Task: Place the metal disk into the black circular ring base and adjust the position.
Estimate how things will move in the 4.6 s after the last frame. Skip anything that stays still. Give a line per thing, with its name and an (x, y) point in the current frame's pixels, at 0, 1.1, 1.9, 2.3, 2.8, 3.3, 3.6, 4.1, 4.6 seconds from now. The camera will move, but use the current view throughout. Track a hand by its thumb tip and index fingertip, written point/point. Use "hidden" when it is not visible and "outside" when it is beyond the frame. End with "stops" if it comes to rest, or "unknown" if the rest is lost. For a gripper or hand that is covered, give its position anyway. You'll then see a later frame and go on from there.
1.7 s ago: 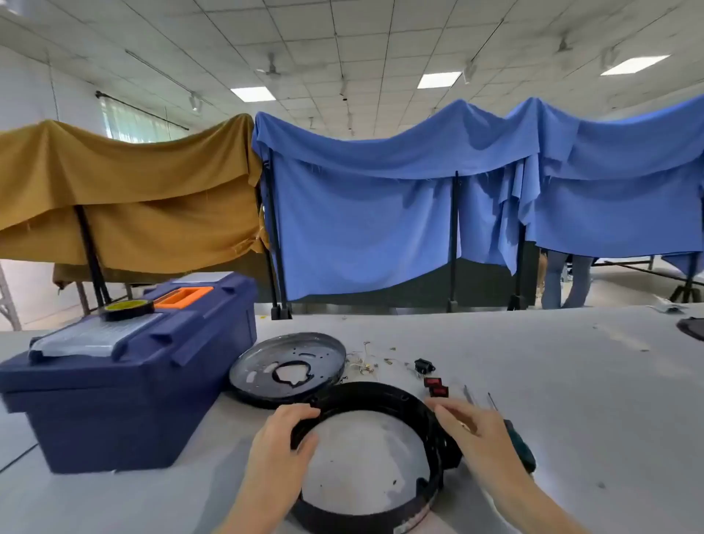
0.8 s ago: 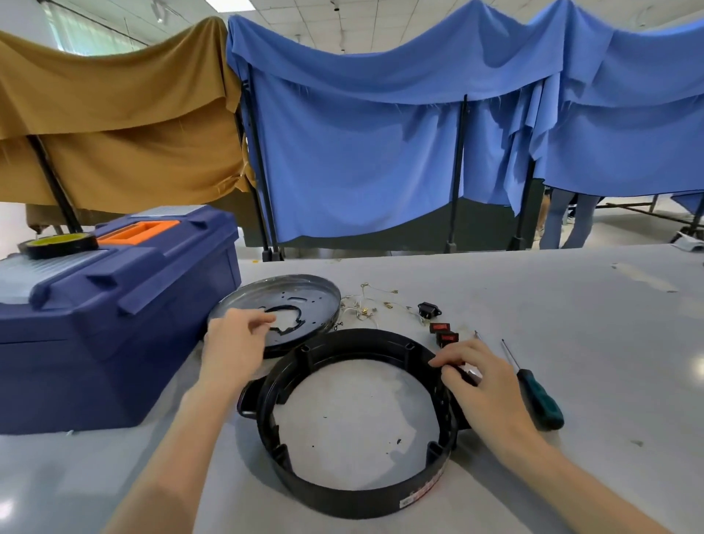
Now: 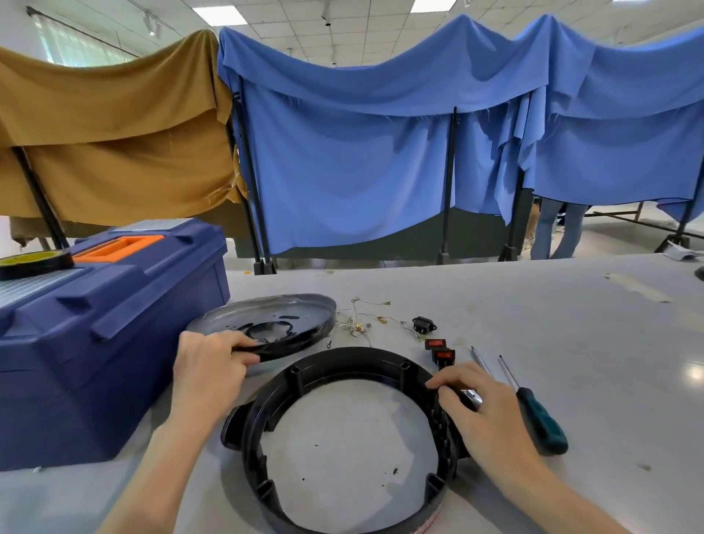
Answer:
black circular ring base: (348, 446) (342, 459) (349, 464) (351, 466) (338, 460) stops
perforated metal disk: (264, 327) (350, 393) (349, 406) (356, 410) (337, 405) stops
left hand: (242, 353)/(256, 344) (421, 495)/(418, 483) outside/(451, 438) outside/(432, 427) (428, 469)/(410, 427) (425, 474)/(412, 420) (424, 473)/(415, 419) (427, 477)/(422, 414) (425, 478)/(423, 418)
right hand: (439, 391)/(425, 390) (461, 364)/(439, 361) (447, 364)/(429, 353) (451, 360)/(427, 356) (452, 354)/(427, 356) (479, 363)/(461, 353) (485, 395)/(482, 394) (457, 390)/(460, 393) (462, 385)/(468, 398)

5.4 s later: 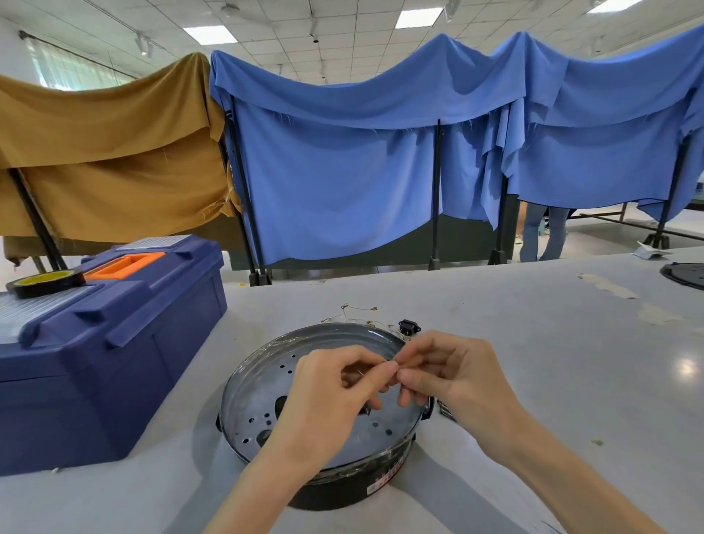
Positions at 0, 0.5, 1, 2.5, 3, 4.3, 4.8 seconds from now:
long metal screw: (394, 368) (382, 427) (389, 422) (389, 425) (386, 428) hidden hidden
left hand: (395, 366)/(397, 370) (378, 416)/(378, 425) (401, 398)/(418, 392) (400, 396)/(393, 415) (413, 504)/(404, 405) (399, 451)/(404, 423) (391, 435)/(400, 402)
right hand: (394, 373)/(396, 364) (415, 372)/(395, 375) (415, 372)/(395, 378) (411, 375)/(392, 380) (408, 437)/(407, 418) (440, 366)/(429, 349) (456, 398)/(460, 399)

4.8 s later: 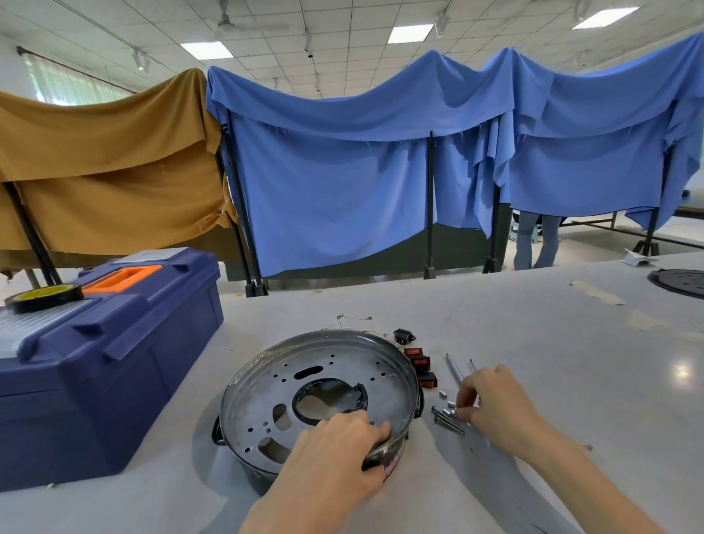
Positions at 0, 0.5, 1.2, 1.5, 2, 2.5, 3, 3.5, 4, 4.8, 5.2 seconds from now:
black circular ring base: (319, 443) (319, 443) (319, 443) (319, 443) (317, 443) (323, 416) (324, 396) (308, 355) (295, 355) (296, 357) (301, 360)
perforated metal disk: (320, 404) (319, 404) (319, 404) (319, 404) (319, 403) (305, 385) (296, 372) (293, 328) (284, 323) (288, 323) (292, 325)
small metal spacer nut: (451, 412) (451, 412) (449, 411) (449, 391) (442, 376) (432, 355) (439, 343) (420, 307) (355, 324) hidden hidden
left hand: (386, 444)/(395, 411) (387, 444)/(391, 411) (387, 452)/(391, 411) (381, 467)/(392, 409) (377, 461)/(394, 399) (385, 484)/(364, 407) (369, 421)/(360, 367) (333, 355)/(325, 307) (325, 337)/(318, 303) (333, 338)/(327, 304) (341, 345)/(333, 303)
right hand: (450, 406)/(454, 407) (452, 399)/(449, 401) (446, 399)/(450, 396) (452, 389)/(452, 397) (417, 405)/(403, 409) (420, 369)/(405, 367) (424, 358)/(426, 361) (412, 314)/(407, 320) (358, 330)/(354, 335) (356, 324)/(348, 330) (365, 325)/(355, 335)

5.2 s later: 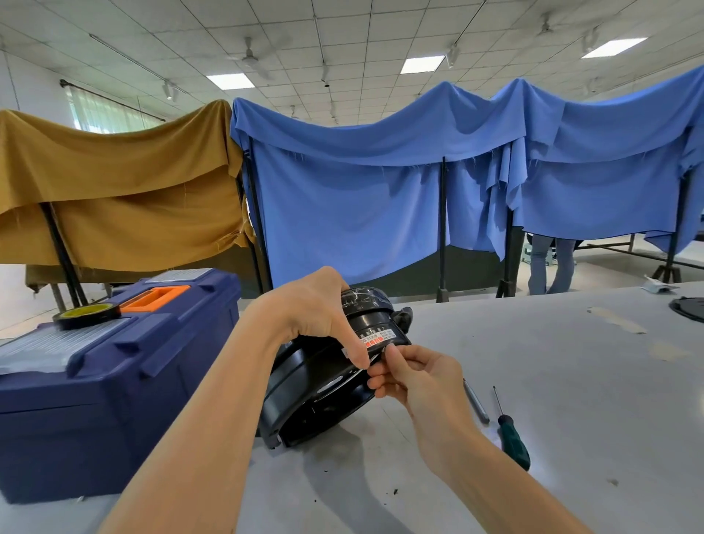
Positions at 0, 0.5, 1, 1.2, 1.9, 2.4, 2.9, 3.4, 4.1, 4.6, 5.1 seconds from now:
black circular ring base: (333, 383) (337, 386) (347, 427) (352, 453) (348, 498) (356, 499) (360, 501) (361, 506) (359, 500) (361, 490) (363, 489)
perforated metal disk: (317, 348) (322, 351) (336, 385) (343, 403) (343, 447) (355, 442) (356, 442) (354, 426) (365, 435) (366, 445) (367, 450)
left hand: (365, 369)/(355, 327) (375, 379)/(360, 324) (400, 448)/(393, 380) (404, 476)/(403, 403) outside/(409, 488) (448, 508)/(429, 496) (437, 485)/(421, 486) (439, 450)/(414, 474) (453, 460)/(429, 485) (459, 484)/(443, 468) (486, 511)/(456, 466)
right hand: (386, 350)/(376, 358) (392, 351)/(406, 368) (416, 412)/(451, 343) (417, 446)/(449, 365) (423, 499)/(421, 433) (449, 479)/(445, 439) (463, 478)/(457, 410) (459, 466)/(458, 445) (462, 481)/(466, 452) (459, 478)/(477, 459) (468, 469)/(467, 438)

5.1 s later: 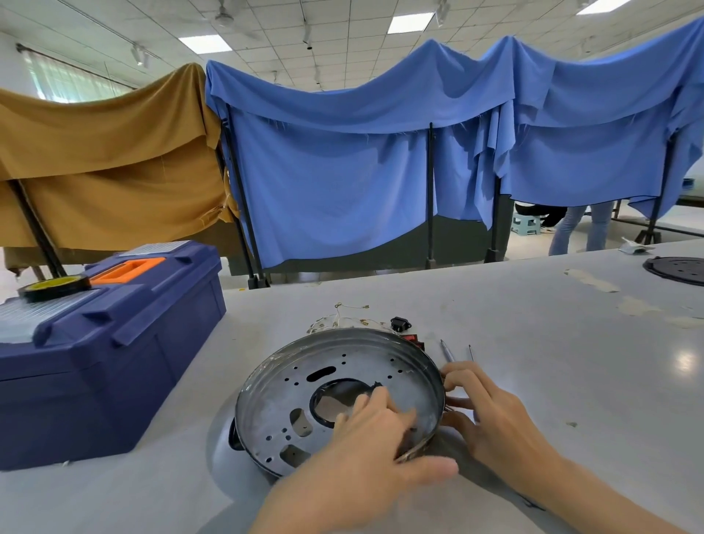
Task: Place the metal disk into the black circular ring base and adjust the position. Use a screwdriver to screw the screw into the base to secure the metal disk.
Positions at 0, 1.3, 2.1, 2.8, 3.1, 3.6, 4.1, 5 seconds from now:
green-handled screwdriver: (472, 355) (464, 384) (424, 279) (419, 331) (418, 331) (386, 325) (392, 318) (374, 325)
left hand: (448, 452)/(425, 415) (415, 440)/(423, 401) (402, 430)/(418, 407) (417, 443)/(422, 410) (416, 442)/(421, 410) (414, 447)/(419, 412) (428, 372)/(426, 377) (429, 371)/(423, 356)
right hand: (439, 419)/(437, 390) (462, 380)/(488, 370) (459, 263)/(456, 263) (444, 287)/(425, 299) (445, 287)/(426, 300) (421, 293)/(396, 293) (384, 320)/(431, 306) (382, 321)/(408, 312)

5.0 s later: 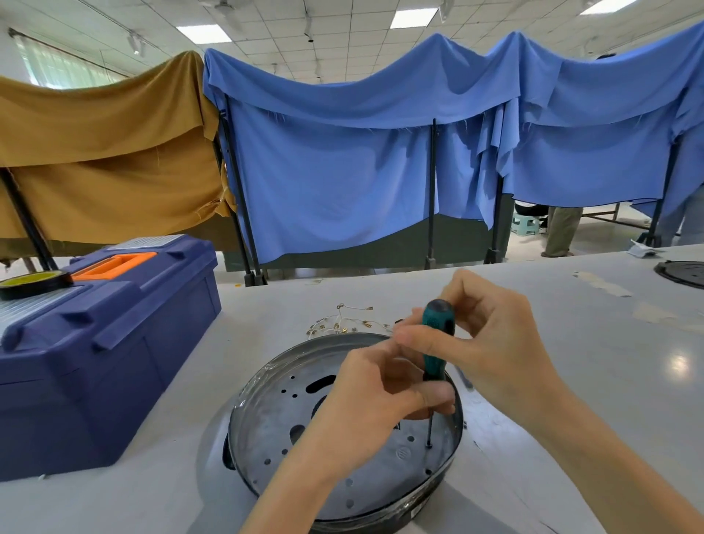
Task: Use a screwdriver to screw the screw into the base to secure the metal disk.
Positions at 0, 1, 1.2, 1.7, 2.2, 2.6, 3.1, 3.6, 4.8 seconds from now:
left hand: (447, 386)/(440, 369) (432, 371)/(447, 371) (434, 371)/(440, 353) (415, 379)/(434, 357) (407, 471)/(415, 405) (411, 476)/(410, 406) (414, 477)/(410, 404) (415, 478)/(409, 405) (284, 363)/(269, 381)
right hand: (399, 331)/(426, 320) (409, 326)/(407, 299) (395, 322)/(407, 302) (413, 321)/(398, 292) (390, 320)/(428, 316) (406, 305)/(403, 313) (400, 312)/(427, 321) (391, 320)/(402, 301) (402, 316)/(421, 320)

